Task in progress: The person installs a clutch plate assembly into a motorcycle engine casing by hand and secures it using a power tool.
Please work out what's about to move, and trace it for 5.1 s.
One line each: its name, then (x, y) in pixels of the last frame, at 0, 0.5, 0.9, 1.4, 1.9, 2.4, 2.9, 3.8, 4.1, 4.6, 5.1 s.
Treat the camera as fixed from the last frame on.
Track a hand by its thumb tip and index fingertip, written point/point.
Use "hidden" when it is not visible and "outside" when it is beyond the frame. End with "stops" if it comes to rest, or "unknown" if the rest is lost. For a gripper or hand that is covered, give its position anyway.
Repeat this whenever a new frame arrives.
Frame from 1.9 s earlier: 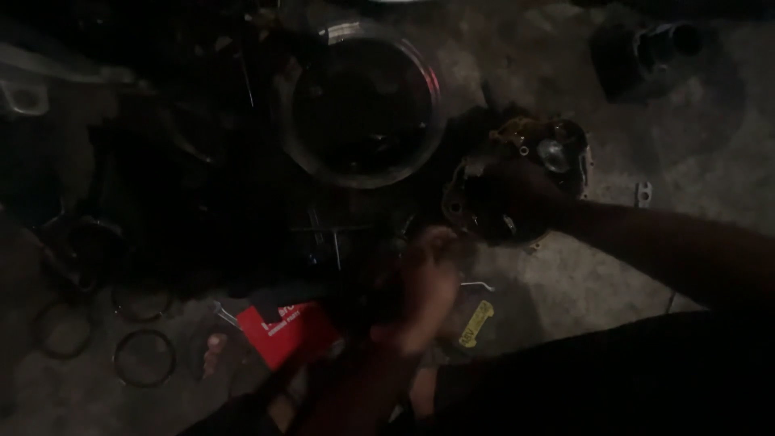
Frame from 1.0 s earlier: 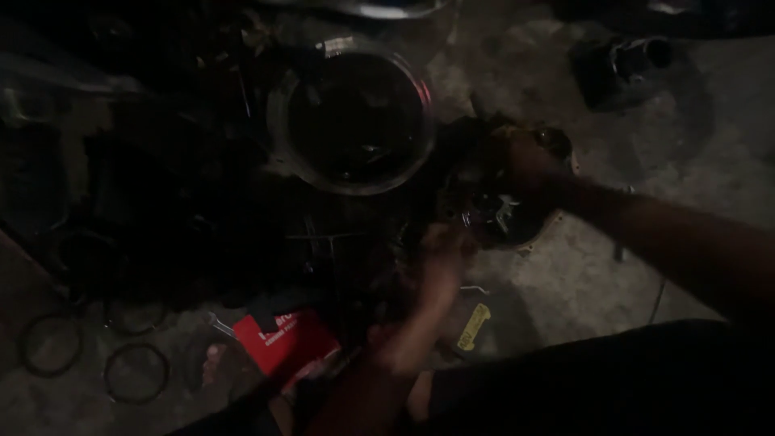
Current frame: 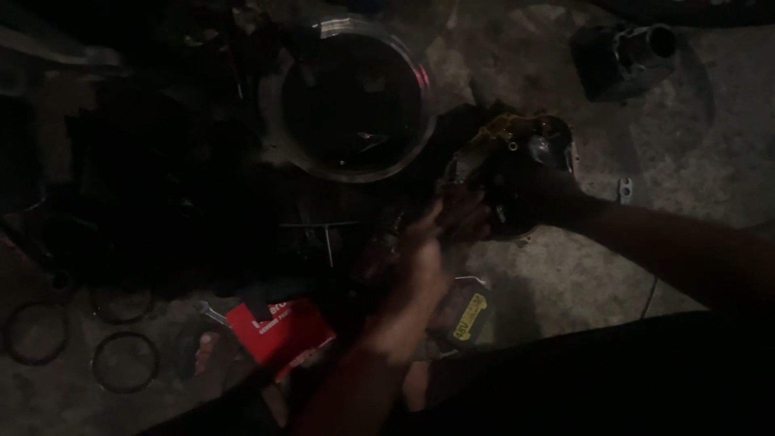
bunch of dark clutch coil springs: (461, 213) (469, 197) (482, 209) (449, 192) hidden hidden hidden hidden hidden (316, 81) (307, 79)
left hand: (439, 200)/(464, 188) (453, 191)/(479, 165) (460, 200)/(486, 176) (435, 184)/(447, 163) (402, 212)/(416, 197) (327, 192)/(321, 187) (330, 196)/(327, 193) (317, 189)/(326, 192) (347, 182)/(360, 172) (327, 85)/(325, 63) (310, 44)/(307, 56)
right hand: (494, 199)/(488, 167) (506, 204)/(487, 186) (475, 183)/(462, 153) (493, 189)/(467, 194) (509, 199)/(479, 204) (502, 224)/(480, 214) (518, 232)/(503, 210) (535, 209)/(518, 175) (467, 100)/(459, 69) (396, 2)/outside outside

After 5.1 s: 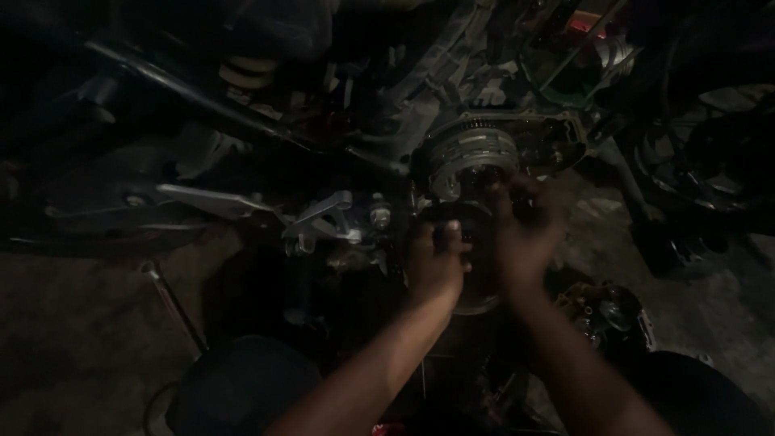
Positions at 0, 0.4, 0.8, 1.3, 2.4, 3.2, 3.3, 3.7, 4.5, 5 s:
bunch of dark clutch coil springs: (441, 237) (434, 226) (431, 224) (438, 213) (445, 217) (463, 233) (459, 238) (445, 242) (471, 232) (496, 184)
left hand: (454, 221)/(437, 222) (452, 213)/(442, 210) (434, 212)/(442, 209) (438, 219)/(435, 213) (446, 227)/(444, 218) (469, 231)/(467, 226) (464, 234)/(465, 230) (456, 251)/(459, 249) (461, 245)/(468, 212) (456, 226)/(454, 207)
right hand: (498, 197)/(510, 184) (496, 203)/(528, 200) (475, 218)/(482, 203) (463, 208)/(475, 210) (463, 204)/(474, 202) (479, 238)/(489, 225) (487, 228)/(497, 219) (488, 213)/(500, 203) (487, 234)/(489, 218) (510, 202)/(532, 186)

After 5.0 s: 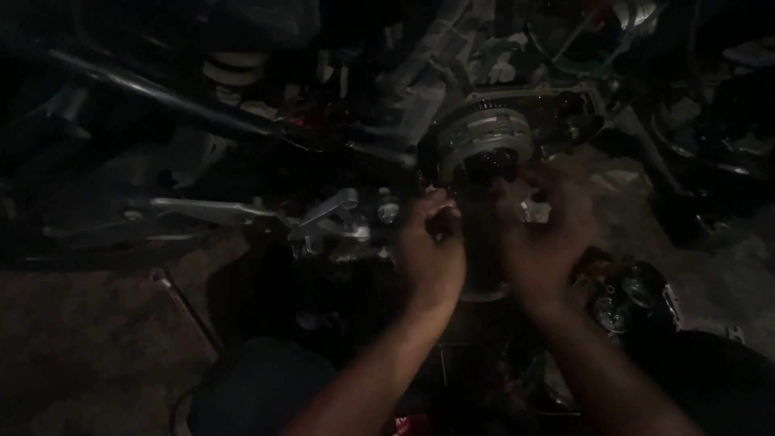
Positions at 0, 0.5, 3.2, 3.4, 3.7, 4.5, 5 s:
square metal clutch lifter plate: hidden hidden hidden hidden hidden (534, 291) (529, 319)
right hand: (505, 187)/(528, 169) (487, 176)/(504, 173) (607, 305)/(608, 300) (596, 311)/(599, 311) (596, 335)/(589, 323) (569, 328)/(567, 284) (546, 335)/(568, 307)

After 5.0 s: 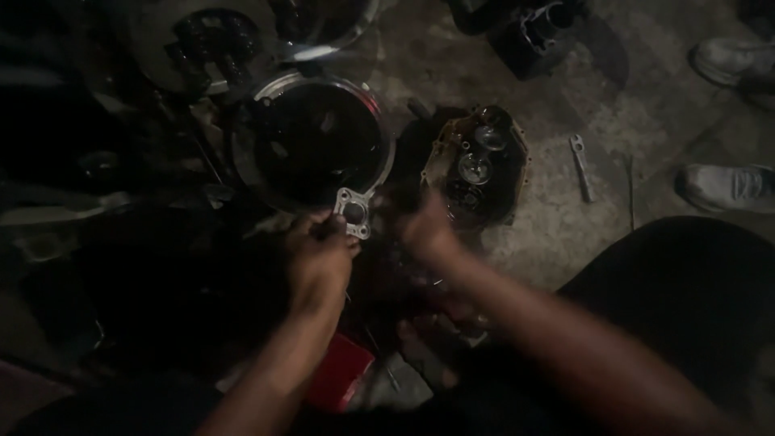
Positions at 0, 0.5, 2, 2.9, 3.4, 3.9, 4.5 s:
square metal clutch lifter plate: (354, 213) (348, 188) (219, 89) (224, 79) (214, 71) (218, 73) (206, 62)
small steel bolt: hidden hidden (293, 78) (283, 73) (262, 65) (242, 61) (232, 55)
left hand: (342, 227)/(334, 213) (332, 202)/(324, 189) (199, 110)/(180, 91) (189, 101)/(184, 84) (186, 96)/(187, 86) (190, 99)/(191, 87) (192, 105)/(174, 76)
right hand: (407, 215)/(419, 179) (469, 181)/(474, 178) (302, 95)/(307, 80) (291, 89)/(297, 67) (277, 84)/(282, 72) (250, 73)/(252, 60) (244, 73)/(243, 52)

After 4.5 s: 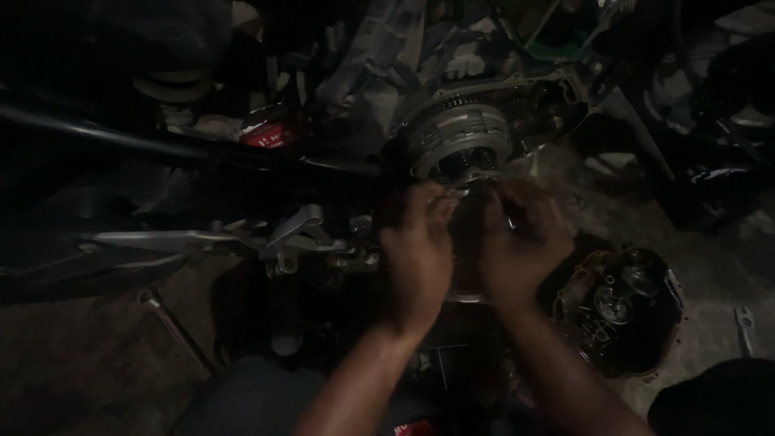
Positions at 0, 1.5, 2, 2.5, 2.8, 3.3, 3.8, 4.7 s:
right hand: (491, 196)/(501, 184) (498, 182)/(494, 173) (502, 193)/(498, 175) (501, 203)/(500, 181) (509, 187)/(508, 177) (454, 202)/(454, 194) (442, 200)/(447, 191) (442, 192)/(446, 186)

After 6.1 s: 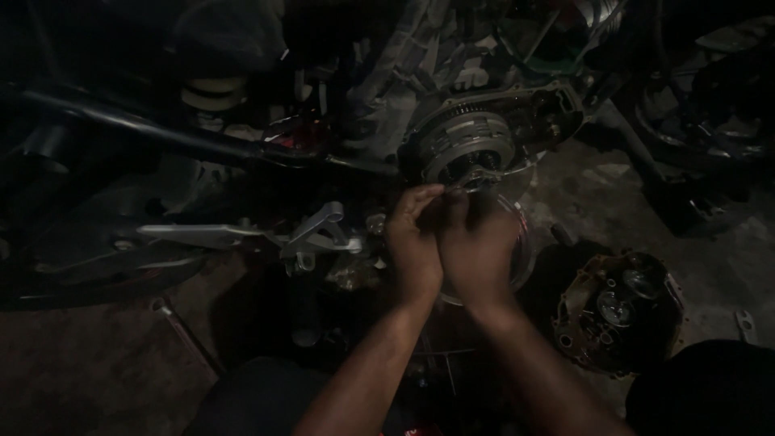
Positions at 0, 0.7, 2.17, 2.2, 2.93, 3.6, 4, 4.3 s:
square metal clutch lifter plate: (475, 180) (476, 179) (493, 193) (504, 186) stops
left hand: (442, 212)/(441, 188) (440, 212)/(441, 189) (452, 201)/(447, 189) (453, 202)/(448, 188) (506, 279)/(497, 258) (528, 288)/(522, 266) (534, 289)/(529, 267) (534, 285)/(532, 266)
right hand: (454, 195)/(449, 206) (454, 194)/(451, 197) (481, 216)/(476, 219) (486, 227)/(483, 228) (593, 327)/(593, 312) (592, 312)/(570, 310) (603, 305)/(580, 310) (605, 308)/(608, 285)

